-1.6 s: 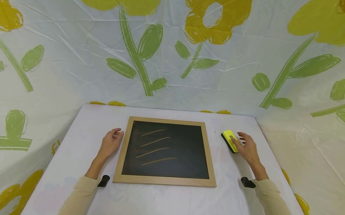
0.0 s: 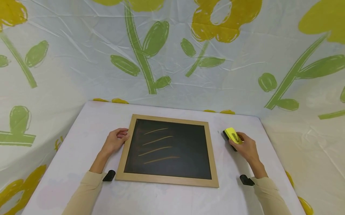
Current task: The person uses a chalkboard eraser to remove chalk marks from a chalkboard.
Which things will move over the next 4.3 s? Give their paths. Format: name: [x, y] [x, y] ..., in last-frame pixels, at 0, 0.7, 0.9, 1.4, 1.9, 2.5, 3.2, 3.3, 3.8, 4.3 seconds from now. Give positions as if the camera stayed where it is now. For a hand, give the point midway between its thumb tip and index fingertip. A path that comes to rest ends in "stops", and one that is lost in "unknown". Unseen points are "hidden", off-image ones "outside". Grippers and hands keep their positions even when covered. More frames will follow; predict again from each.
yellow chalkboard eraser: [232, 138] [227, 135] [225, 134] [218, 134] [210, 137] [203, 143] [194, 150] [194, 151] [191, 156] [192, 157]
right hand: [239, 137] [233, 134] [231, 133] [224, 134] [216, 138] [208, 144] [199, 152] [198, 153] [195, 157] [195, 159]

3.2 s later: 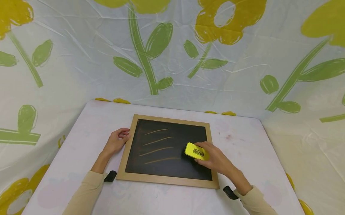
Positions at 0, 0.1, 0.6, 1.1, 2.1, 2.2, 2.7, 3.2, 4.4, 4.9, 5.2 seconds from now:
yellow chalkboard eraser: [196, 152] [195, 153] [193, 158] [193, 159] [182, 158] [181, 158] [175, 159] [166, 160] [153, 162] [164, 161] [172, 161]
right hand: [201, 153] [199, 154] [197, 159] [197, 161] [186, 159] [184, 159] [178, 160] [169, 162] [157, 165] [168, 164] [176, 162]

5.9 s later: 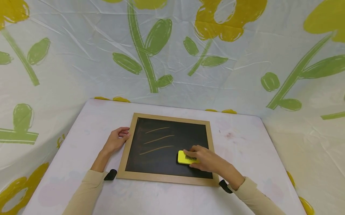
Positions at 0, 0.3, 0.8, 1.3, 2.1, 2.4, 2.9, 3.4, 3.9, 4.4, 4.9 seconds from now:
yellow chalkboard eraser: [189, 158] [189, 158] [189, 154] [188, 150] [186, 145] [185, 145] [182, 145] [177, 145] [171, 146] [162, 148] [154, 150]
right hand: [193, 159] [192, 160] [192, 156] [193, 151] [189, 146] [189, 146] [186, 146] [181, 146] [174, 147] [166, 149] [157, 152]

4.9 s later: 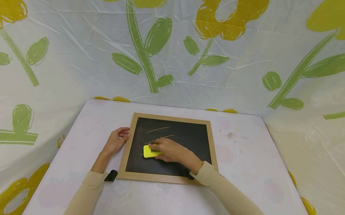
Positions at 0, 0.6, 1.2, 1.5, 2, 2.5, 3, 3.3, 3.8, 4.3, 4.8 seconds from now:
yellow chalkboard eraser: [154, 151] [146, 154] [148, 154] [155, 152] [167, 150] [178, 147] [181, 147] [182, 146] [185, 144] [186, 139] [186, 137]
right hand: [157, 153] [149, 156] [152, 156] [158, 155] [170, 151] [182, 149] [185, 148] [186, 147] [188, 145] [190, 141] [190, 139]

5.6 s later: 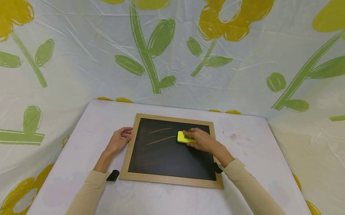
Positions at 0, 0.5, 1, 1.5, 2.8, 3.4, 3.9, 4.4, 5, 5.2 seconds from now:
yellow chalkboard eraser: [188, 137] [186, 137] [182, 136] [177, 137] [157, 141] [152, 142] [156, 141] [166, 140] [179, 138] [183, 138]
right hand: [191, 139] [189, 138] [185, 138] [180, 138] [161, 143] [155, 145] [160, 144] [169, 141] [183, 139] [186, 139]

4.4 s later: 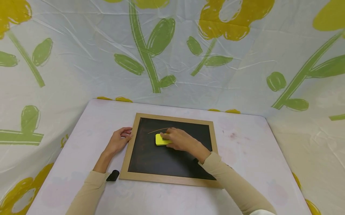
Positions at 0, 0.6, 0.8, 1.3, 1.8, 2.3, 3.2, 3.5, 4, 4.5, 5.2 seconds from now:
yellow chalkboard eraser: [165, 139] [179, 137] [183, 138] [184, 136] [185, 133] [184, 130] [182, 129] [182, 128] [181, 128] [178, 128] [172, 128]
right hand: [169, 141] [183, 139] [186, 139] [187, 138] [188, 135] [188, 132] [186, 130] [185, 129] [184, 129] [181, 128] [175, 129]

